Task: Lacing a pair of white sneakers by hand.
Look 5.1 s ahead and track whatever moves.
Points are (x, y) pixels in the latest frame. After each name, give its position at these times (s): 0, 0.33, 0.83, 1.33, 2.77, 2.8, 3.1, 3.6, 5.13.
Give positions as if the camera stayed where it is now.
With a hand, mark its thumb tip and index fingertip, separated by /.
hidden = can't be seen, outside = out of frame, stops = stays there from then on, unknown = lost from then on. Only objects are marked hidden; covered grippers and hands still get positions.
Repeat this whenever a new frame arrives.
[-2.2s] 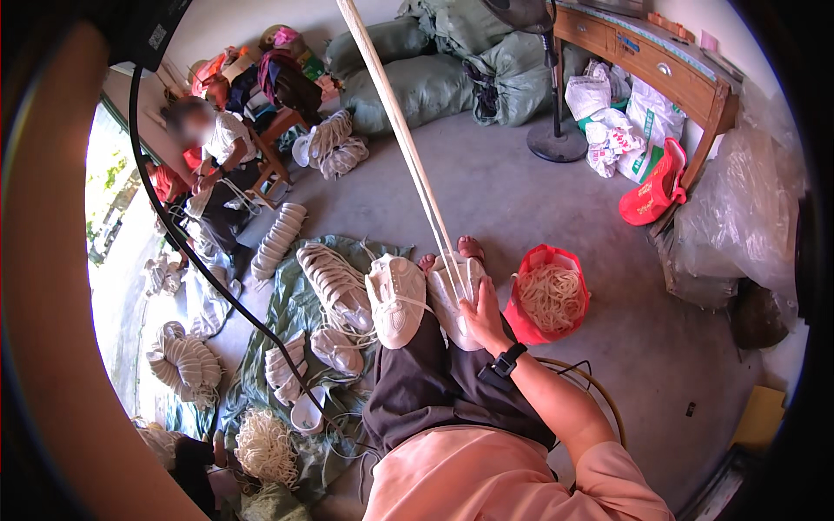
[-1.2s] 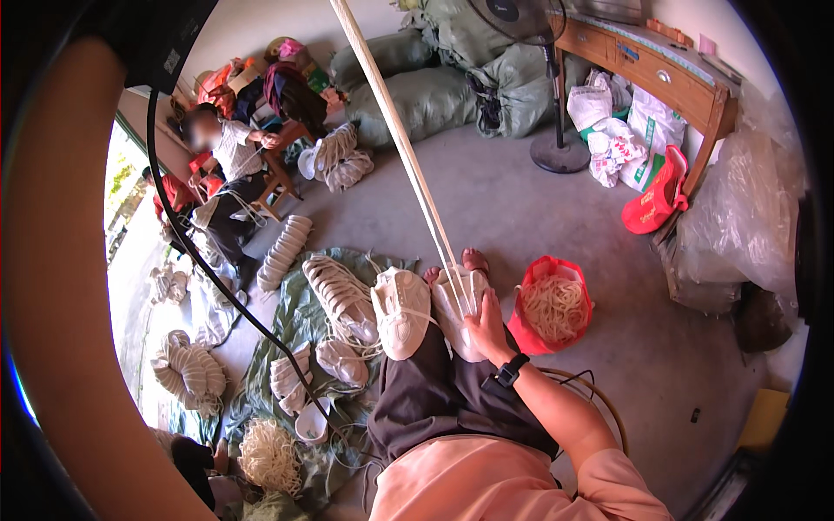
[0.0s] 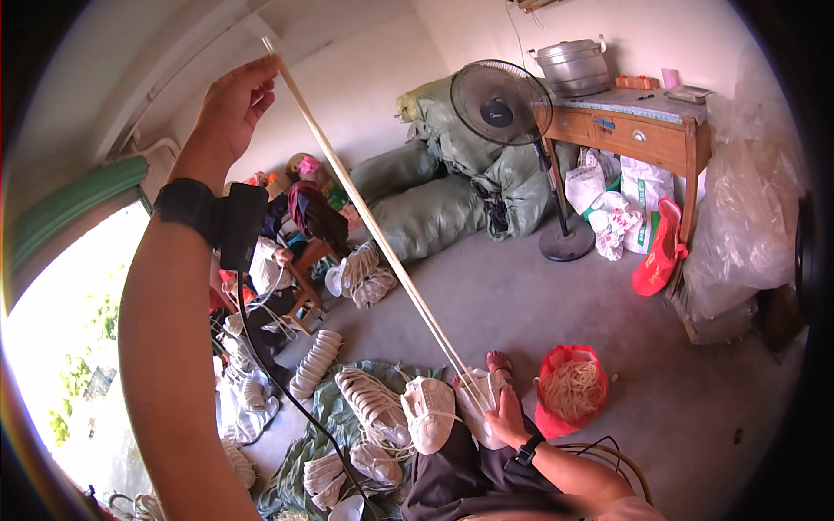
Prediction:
white sneaker: (482, 408) (483, 409) (485, 409) (486, 410) (476, 402) (476, 403) (477, 402) (469, 391) (446, 356)
white shoelace: (378, 234) (375, 231) (378, 232) (380, 232) (403, 287) (405, 291) (402, 305) (383, 353) (420, 349)
left hand: (275, 58)/(280, 56) (269, 53)/(275, 48) (272, 49)/(278, 44) (273, 43)/(279, 40) (292, 105)/(286, 111) (295, 109)/(289, 114) (309, 148)/(303, 154) (369, 292)/(375, 289) (417, 350)/(420, 352)
right hand: (488, 409)/(508, 381) (488, 411)/(509, 383) (490, 413)/(511, 385) (492, 414)/(512, 387) (480, 403)/(496, 379) (480, 403)/(496, 379) (480, 400)/(494, 377) (461, 396)/(479, 366) (424, 356)/(425, 356)

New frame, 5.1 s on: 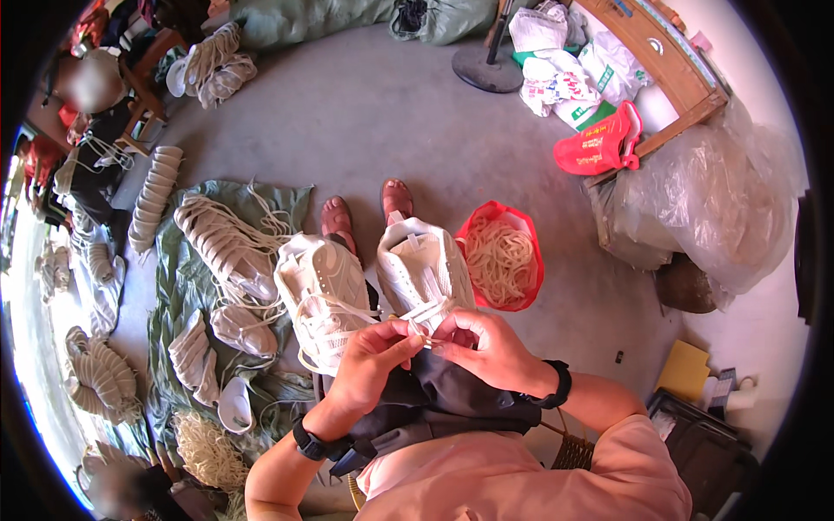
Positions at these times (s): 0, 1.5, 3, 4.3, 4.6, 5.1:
white sneaker: (424, 276) (427, 276) (452, 281) (462, 283) (468, 287) (467, 279)
white shoelace: (424, 319) (449, 270) (567, 297) (585, 282) (552, 285) (506, 288)
left hand: (422, 335)/(428, 335) (118, 356)/(118, 330) (473, 276)/(475, 272) (494, 287)/(487, 295) (502, 294)/(496, 297) (499, 277)/(495, 285)
right hand: (440, 346)/(437, 338) (719, 251)/(714, 245) (738, 271)/(735, 268) (737, 248)/(732, 242) (626, 251)/(613, 253) (524, 270)/(521, 284)

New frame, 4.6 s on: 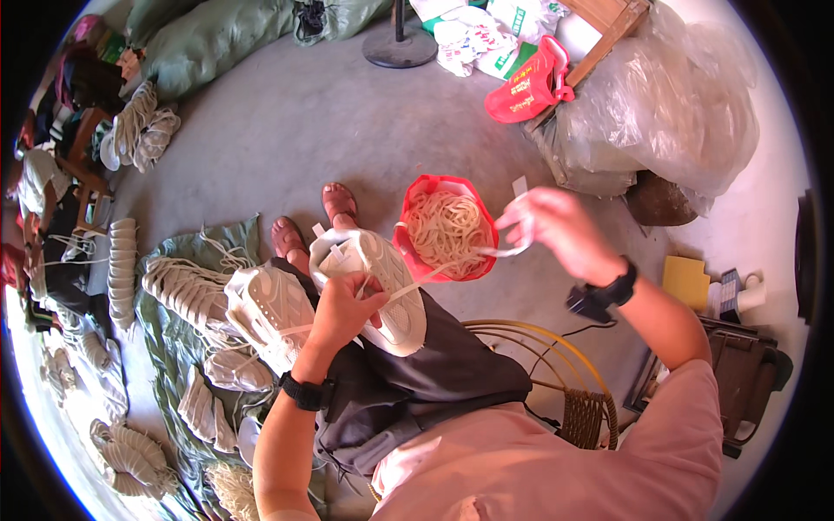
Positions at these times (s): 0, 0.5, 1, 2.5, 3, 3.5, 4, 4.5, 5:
white sneaker: (373, 287) (371, 277) (361, 263) (360, 278) (358, 284) (363, 280) (375, 284) (372, 282) (365, 291)
white shoelace: (443, 268) (401, 281) (375, 279) (368, 291) (378, 319) (379, 310) (399, 310) (401, 333) (391, 340)
left hand: (391, 291)/(386, 296) (383, 274)/(385, 282) (380, 267)/(375, 268) (366, 288)/(367, 282) (367, 295)/(370, 287) (370, 289)/(379, 285) (381, 288)/(388, 290) (391, 290)/(393, 301) (382, 296)/(386, 306)
right hand: (531, 201)/(519, 208) (419, 255)/(423, 270) (397, 286)/(400, 291) (386, 284)/(401, 284) (384, 301)/(365, 234) (389, 297)/(371, 234) (375, 266)/(388, 219) (387, 279)/(377, 218) (375, 298)/(359, 233)

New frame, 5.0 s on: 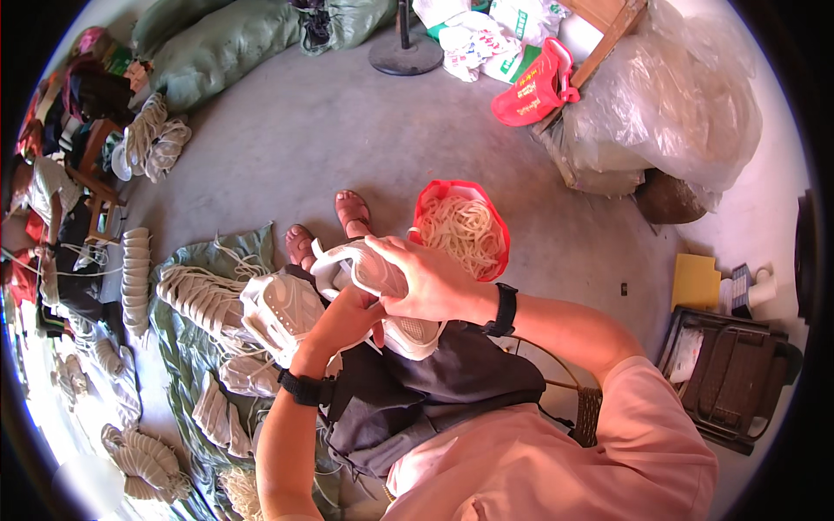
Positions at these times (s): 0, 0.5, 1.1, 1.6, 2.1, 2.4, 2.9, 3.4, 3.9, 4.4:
white sneaker: (380, 292) (377, 298) (373, 301) (379, 295) (377, 287) (377, 283) (382, 275) (390, 266) stops
white shoelace: (407, 336) (375, 290) (373, 291) (392, 303) (394, 303) (394, 301) (384, 293) (366, 288) (392, 289) (352, 286)
left hand: (398, 294)/(401, 304) (402, 301)/(400, 308) (397, 304)/(398, 299) (391, 301)/(384, 297) (395, 296)/(385, 289) (389, 288)/(384, 286) (366, 282)/(362, 281) (297, 286)/(280, 267) (394, 284)/(391, 279) (225, 284)/(224, 280)
right hand: (391, 295)/(375, 235) (398, 303)/(383, 245) (400, 303)/(381, 249) (401, 288)/(394, 234) (416, 303)/(423, 295) (413, 301)/(421, 293) (418, 292)/(421, 288) (425, 282)/(431, 280) (417, 291)/(419, 286) (423, 282)/(428, 281)

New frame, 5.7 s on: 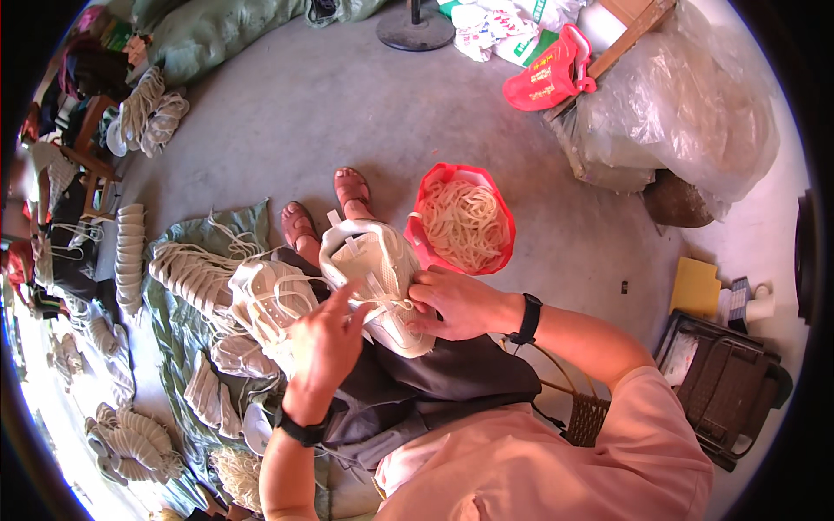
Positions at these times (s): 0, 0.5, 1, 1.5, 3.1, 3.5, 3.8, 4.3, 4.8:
white sneaker: (378, 284) (378, 286) (382, 286) (382, 288) (372, 283) (371, 284) (370, 282) (369, 287) (350, 319)
white shoelace: (382, 302) (391, 306) (386, 304) (387, 304) (372, 304) (371, 308) (379, 311) (353, 332) (299, 391)
left hand: (363, 302)/(357, 278) (386, 306)/(381, 304) (370, 302)/(363, 304) (378, 299)/(363, 304) (373, 317)/(361, 322) (369, 313)/(358, 320) (379, 326)/(366, 328) (332, 365)/(319, 362) (243, 449)/(226, 453)
right hand: (418, 321)/(433, 308) (410, 316)/(424, 307) (414, 305)/(421, 301) (412, 299)/(416, 297) (393, 297)/(400, 230) (391, 296)/(397, 230) (387, 323)/(398, 228) (385, 311)/(397, 231) (370, 327)/(377, 257)

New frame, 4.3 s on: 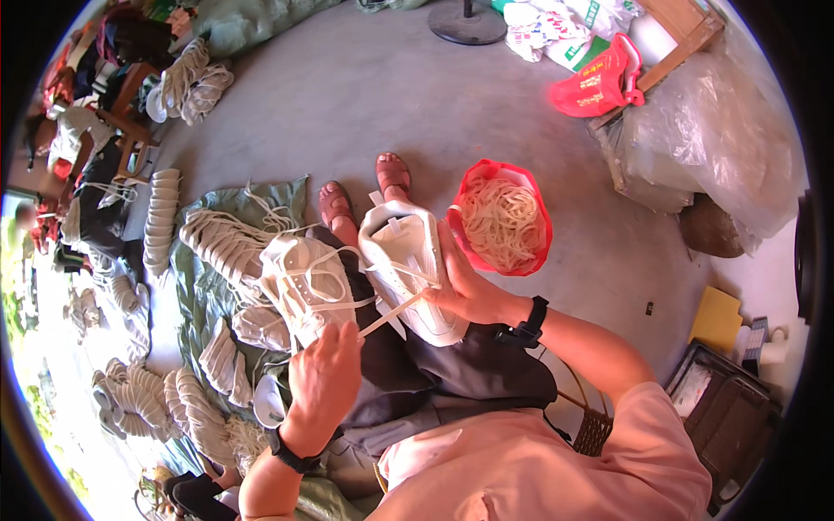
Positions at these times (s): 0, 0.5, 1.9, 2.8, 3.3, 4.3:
white sneaker: (412, 271) (389, 301) (358, 321) (358, 321) (358, 322) (368, 324)
white shoelace: (391, 314) (324, 367) (273, 401) (278, 407) (299, 384) (371, 437)
left hand: (364, 344)/(352, 339) (256, 418)/(237, 419) (166, 459)/(164, 462) (157, 474)/(160, 475) (151, 463)/(151, 461) (356, 375)/(357, 375)
right hand: (425, 297)/(446, 219) (408, 310)/(425, 243) (372, 334)/(378, 273) unknown

